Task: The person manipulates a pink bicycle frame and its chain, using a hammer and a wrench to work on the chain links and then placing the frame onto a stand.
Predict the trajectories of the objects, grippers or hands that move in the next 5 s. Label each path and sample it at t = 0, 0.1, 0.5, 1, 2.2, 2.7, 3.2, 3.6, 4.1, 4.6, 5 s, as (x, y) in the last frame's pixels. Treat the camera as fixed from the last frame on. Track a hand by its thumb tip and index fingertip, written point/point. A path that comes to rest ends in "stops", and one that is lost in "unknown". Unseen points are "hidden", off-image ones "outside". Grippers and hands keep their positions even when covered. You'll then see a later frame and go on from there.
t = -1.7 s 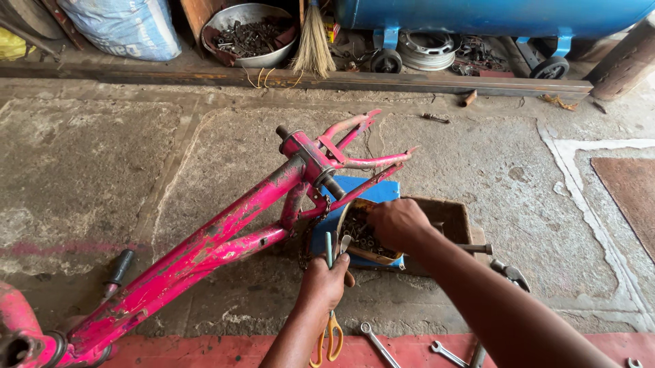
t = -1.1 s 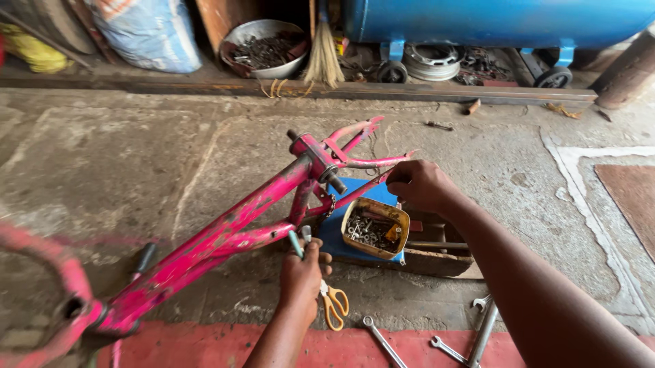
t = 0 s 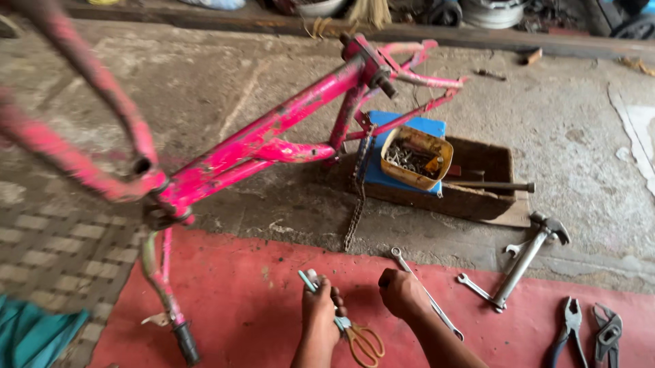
bunch of orange-handled scissors and thin hand tools: (343, 321) (346, 312) (354, 289) (435, 170) (426, 168) stops
rusty bicycle chain: (359, 184) (359, 184) (359, 184) (359, 184) (354, 204) (363, 203) (361, 197) (366, 198) (367, 196) (348, 188) (340, 198)
left hand: (324, 278)/(326, 282) (328, 276)/(331, 282) (336, 253)/(344, 258) (391, 199)/(390, 201) (331, 283)/(333, 287) (345, 276)/(341, 274) (339, 268)/(337, 272) (350, 267)/(346, 270) (359, 244)/(359, 248) (298, 238)/(309, 232) (285, 246)/(304, 253)
right hand: (383, 284)/(383, 283) (382, 286)/(382, 284) (372, 266)/(372, 251) (425, 165)/(435, 167) (376, 256)/(377, 239) (377, 280)/(378, 279) (372, 261)/(370, 255) (373, 262)/(363, 252) (370, 272)/(372, 267) (351, 269)/(348, 260) (359, 245)/(358, 236)

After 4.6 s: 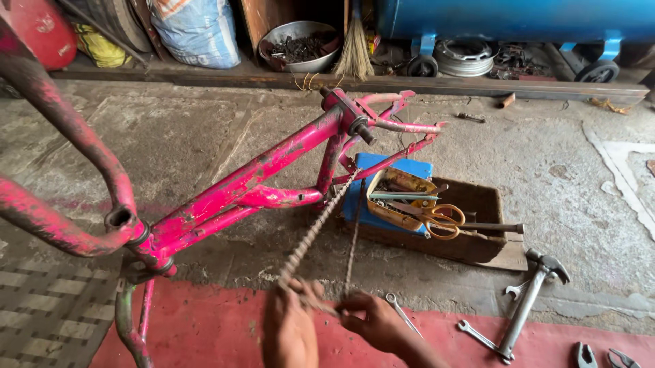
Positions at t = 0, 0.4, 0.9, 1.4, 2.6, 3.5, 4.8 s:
rusty bicycle chain: (336, 230) (329, 240) (356, 238) stops
steel claw hammer: (529, 297) (529, 297) (529, 297) (529, 297) (527, 284) (391, 296) (392, 303)
left hand: (283, 287)/(294, 280) (273, 295)/(294, 301) (334, 299)/(332, 306) (338, 291)/(331, 298) (346, 292)/(343, 303) (343, 297)/(336, 303) (344, 297)/(336, 306)
right hand: (344, 319)/(340, 308) (351, 291)/(349, 281) (367, 308)/(359, 292) (368, 307)/(363, 294) (508, 300)/(535, 299) (393, 321)/(401, 308) (391, 313)/(390, 298)

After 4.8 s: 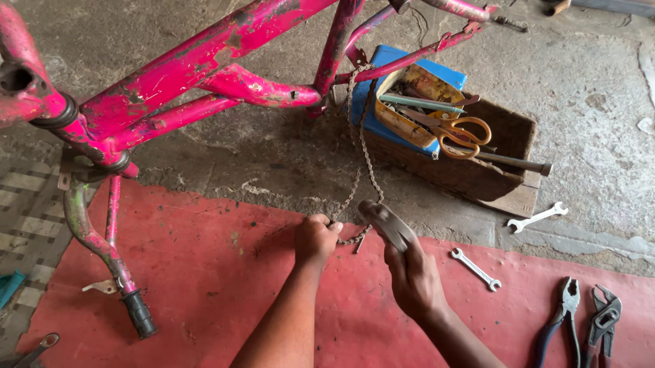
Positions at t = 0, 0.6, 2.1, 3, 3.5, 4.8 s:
steel claw hammer: (397, 238) (389, 263) (421, 280) (421, 280) (420, 279) (398, 260)
left hand: (340, 223)/(330, 231) (340, 226)/(331, 231) (354, 235)/(353, 235) (354, 236)/(351, 236) (356, 239)/(352, 239) (351, 240)/(349, 234)
right hand: (392, 247)/(392, 230) (382, 261)/(386, 255) (367, 239)/(367, 233) (361, 241)/(368, 233) (407, 292)/(400, 273) (389, 256)/(392, 245)

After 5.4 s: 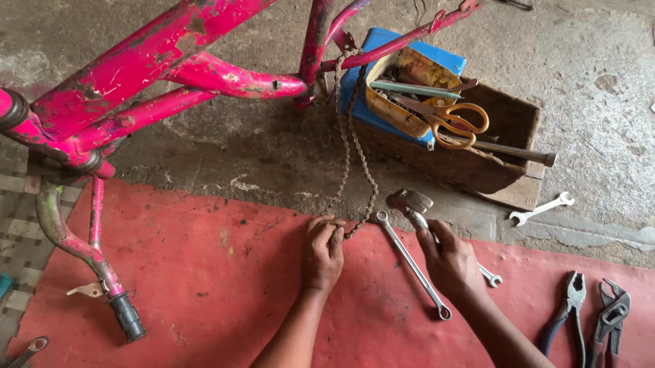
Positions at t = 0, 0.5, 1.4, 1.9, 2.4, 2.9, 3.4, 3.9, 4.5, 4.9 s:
bunch of orange-handled scissors and thin hand tools: (432, 111) (432, 111) (432, 111) (432, 111) (432, 111) (432, 111) (432, 111) (424, 96) (491, 95) (581, 230)
yellow tub of nuts and bolts: (411, 93) (411, 93) (411, 93) (411, 93) (411, 93) (411, 93) (411, 93) (405, 97) (412, 101) (522, 229)
rusty bicycle chain: (353, 143) (354, 142) (352, 142) (352, 142) (348, 142) (349, 138) (354, 157) (356, 157) (351, 158) (346, 151)
steel claw hammer: (426, 229) (438, 238) (435, 236) (389, 258) (391, 254) (446, 239) (448, 254) stops
small metal punch nail: (341, 226) (346, 232) (346, 231) (352, 233) (359, 235) (365, 236) stops
left hand: (341, 229)/(344, 228) (342, 235)/(344, 228) (342, 235)/(344, 229) (343, 235)/(347, 229) (343, 235)/(347, 233) (349, 237)/(347, 225) (362, 245)/(350, 228) (364, 242)/(349, 229) (362, 240)/(346, 225) (358, 234)/(346, 221)
right hand: (423, 233)/(425, 227) (437, 243)/(442, 239) (432, 241)/(440, 240) (385, 257)/(389, 250) (388, 252)/(393, 243) (437, 240)/(447, 237) (463, 78)/(471, 62) (428, 101)/(426, 95) (462, 92)/(458, 91) (566, 228)/(572, 231)

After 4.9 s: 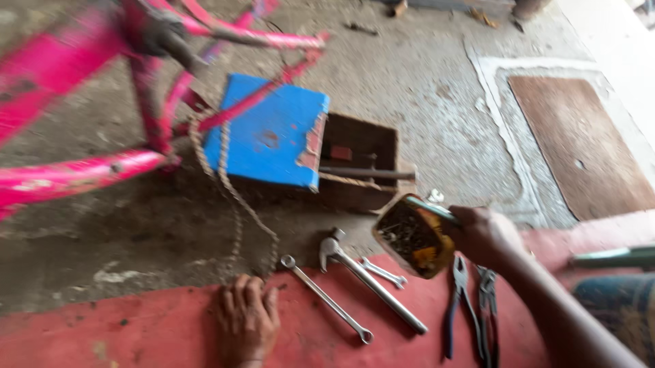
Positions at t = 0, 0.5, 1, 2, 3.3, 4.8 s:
bunch of orange-handled scissors and thin hand tools: (455, 222) (463, 231) (450, 233) (456, 252) stops
yellow tub of nuts and bolts: (414, 236) (401, 248) stops
rusty bicycle chain: (237, 202) (231, 199) (228, 198) (227, 201) (228, 203) (250, 185)
left hand: (273, 287)/(256, 278) (271, 285)/(258, 276) (269, 289)/(256, 278) (269, 290)/(256, 280) (274, 290)/(259, 280) (264, 259)/(261, 247)
right hand: (445, 224)/(450, 224) (451, 232)/(460, 236) (432, 226)/(433, 216) (419, 262)/(395, 253) (384, 249)/(388, 253) (292, 253)/(291, 242)

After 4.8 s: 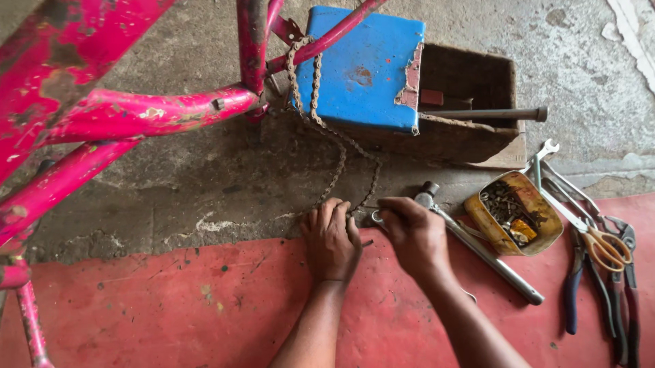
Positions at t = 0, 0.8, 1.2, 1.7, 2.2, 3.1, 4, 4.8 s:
steel claw hammer: (473, 241) (473, 241) (473, 241) (470, 241) (444, 225) (409, 252) (409, 226) (410, 224)
left hand: (352, 217)/(348, 205) (356, 218)/(352, 210) (358, 218)/(353, 209) (358, 215)/(355, 212) (355, 215)/(354, 211) (351, 213)/(348, 213) (353, 210)/(348, 211) (350, 215)/(343, 193)
right hand: (385, 212)/(383, 201) (369, 221)/(366, 212) (367, 221)/(364, 211) (428, 219)/(440, 200) (438, 226)/(444, 212) (397, 256)/(398, 233) (386, 228)/(393, 216) (384, 209)/(384, 213)

